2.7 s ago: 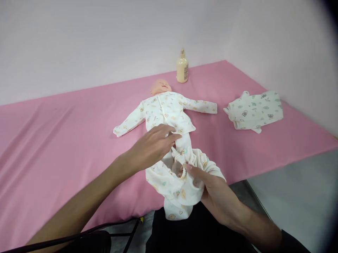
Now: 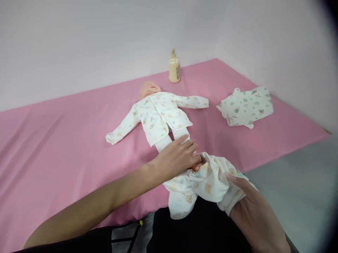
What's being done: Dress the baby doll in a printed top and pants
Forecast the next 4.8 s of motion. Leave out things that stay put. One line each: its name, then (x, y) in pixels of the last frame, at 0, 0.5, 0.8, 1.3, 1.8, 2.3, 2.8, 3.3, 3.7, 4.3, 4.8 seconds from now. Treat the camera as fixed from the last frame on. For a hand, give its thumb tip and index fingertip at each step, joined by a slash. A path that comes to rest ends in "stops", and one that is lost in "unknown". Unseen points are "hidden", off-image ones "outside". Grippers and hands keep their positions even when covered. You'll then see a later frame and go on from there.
white printed baby pants: hidden hidden (203, 179) (203, 174) (203, 175) (202, 182) (202, 178) (202, 176) (203, 179) (199, 175) (195, 172)
left hand: (196, 158)/(194, 158) (196, 158)/(196, 156) (197, 157)/(195, 155) (198, 147)/(200, 147) (197, 155)/(194, 159) (216, 174)/(211, 153) (218, 163)/(208, 160) (199, 156)/(196, 152) (216, 172)/(196, 164) (195, 164)/(194, 163) (191, 156)/(195, 155)

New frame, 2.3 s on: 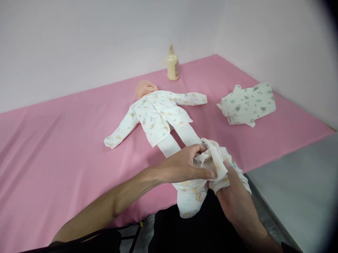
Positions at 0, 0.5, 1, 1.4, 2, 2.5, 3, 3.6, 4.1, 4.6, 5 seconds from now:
white printed baby pants: (203, 183) (203, 179) (203, 176) (204, 180) (200, 177) (196, 173) (194, 170) (194, 169) (193, 170) (192, 171) (192, 167)
left hand: (218, 176)/(212, 153) (220, 164)/(209, 161) (199, 156)/(197, 152) (217, 173)/(197, 165) (196, 165)/(195, 164) (192, 157)/(195, 155) (193, 147)/(194, 144) (191, 146)/(192, 137) (193, 147)/(191, 140) (192, 147)/(189, 139) (161, 148)/(159, 141)
right hand: (222, 159)/(214, 149) (225, 161)/(213, 150) (223, 162)/(210, 153) (225, 161)/(211, 153) (220, 177)/(210, 161) (230, 190)/(219, 171) (225, 196)/(222, 176) (209, 190)/(201, 182) (208, 178)/(215, 171) (204, 170)/(205, 153) (247, 181)/(236, 163)

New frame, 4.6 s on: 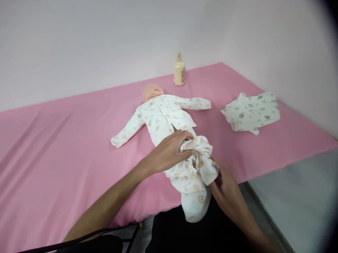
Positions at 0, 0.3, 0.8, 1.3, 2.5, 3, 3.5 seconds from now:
white printed long-sleeve baby top: (165, 114) (165, 114) (165, 114) (163, 114) (162, 110) (161, 109) (160, 105)
left hand: (196, 150)/(193, 142) (166, 149)/(165, 142) (160, 147)/(155, 136) unknown
right hand: (207, 174)/(208, 157) (250, 188)/(239, 169) (191, 130)/(188, 125) (189, 119)/(188, 116) (179, 109)/(179, 110) stops

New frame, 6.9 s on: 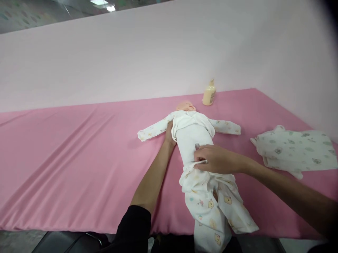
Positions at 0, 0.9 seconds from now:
white printed baby pants: (212, 200) (201, 190)
right hand: (198, 163)/(204, 164) (213, 151)/(211, 151)

